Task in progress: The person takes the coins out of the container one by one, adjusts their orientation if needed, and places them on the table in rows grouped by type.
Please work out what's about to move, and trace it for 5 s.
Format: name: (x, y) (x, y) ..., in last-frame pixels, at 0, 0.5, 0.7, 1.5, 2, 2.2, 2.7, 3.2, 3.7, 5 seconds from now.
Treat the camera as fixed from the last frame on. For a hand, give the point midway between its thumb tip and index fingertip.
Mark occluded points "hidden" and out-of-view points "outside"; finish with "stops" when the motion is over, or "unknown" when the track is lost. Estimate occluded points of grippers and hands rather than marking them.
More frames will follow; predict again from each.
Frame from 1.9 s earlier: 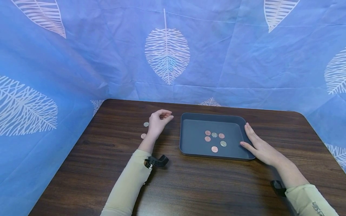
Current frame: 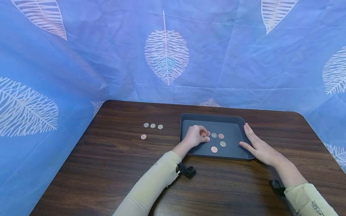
copper coin: (208, 139) (207, 139) (208, 137) (194, 126) (178, 126) (171, 126) (158, 128) (152, 134) (152, 136) hidden
left hand: (214, 137) (212, 139) (214, 137) (201, 126) (183, 125) (176, 125) (164, 127) (157, 132) (158, 134) (176, 129)

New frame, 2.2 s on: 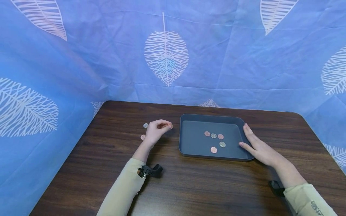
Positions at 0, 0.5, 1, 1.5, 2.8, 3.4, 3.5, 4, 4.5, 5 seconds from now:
copper coin: (170, 127) (158, 128) (152, 135) (152, 136) hidden (152, 138) stops
left hand: (175, 125) (164, 127) (157, 132) (157, 134) (176, 129) (208, 135) (211, 137) (220, 143) (221, 148) (220, 149)

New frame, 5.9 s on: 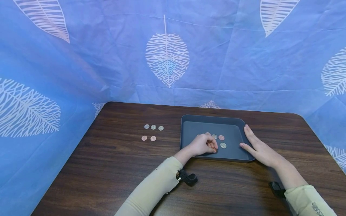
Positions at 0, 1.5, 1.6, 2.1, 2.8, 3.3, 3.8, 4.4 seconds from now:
copper coin: (215, 150) (177, 135) (172, 136) (163, 137) (161, 140) (162, 139) (162, 139) hidden
left hand: (221, 151) (182, 132) (177, 133) (168, 135) (167, 137) (167, 137) (167, 136) (177, 133)

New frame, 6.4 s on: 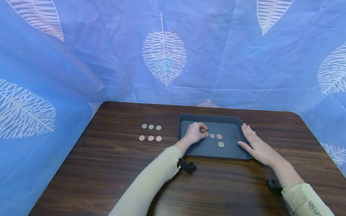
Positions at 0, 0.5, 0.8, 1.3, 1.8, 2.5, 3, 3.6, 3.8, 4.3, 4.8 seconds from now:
copper coin: (206, 134) (205, 134) (205, 135) (204, 129) (190, 124) (167, 131) (167, 137) stops
left hand: (212, 132) (212, 133) (211, 134) (213, 131) (196, 122) (172, 128) (172, 135) (173, 137) (173, 137) (173, 135) (180, 129)

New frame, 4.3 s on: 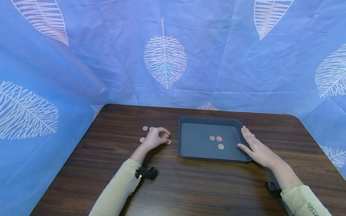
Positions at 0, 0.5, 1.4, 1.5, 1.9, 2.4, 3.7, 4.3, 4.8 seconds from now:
silver coin: (212, 138) (212, 138) (212, 138) (212, 138) (212, 138) (213, 139) (211, 139) (209, 134) (193, 128)
left hand: (173, 137) (180, 131) (217, 129) (218, 129) (219, 132) (218, 136) (217, 138) (215, 133) (198, 126)

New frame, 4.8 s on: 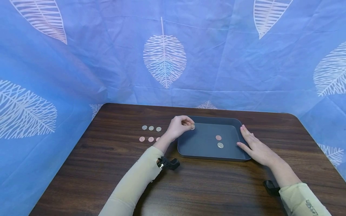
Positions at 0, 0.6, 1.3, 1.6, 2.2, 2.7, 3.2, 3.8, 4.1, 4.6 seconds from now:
silver coin: (192, 127) (170, 125) (168, 129) stops
left hand: (198, 125) (175, 123) (172, 127) (173, 127) (173, 123) (191, 120) (219, 127) (224, 133) (225, 136) (224, 137)

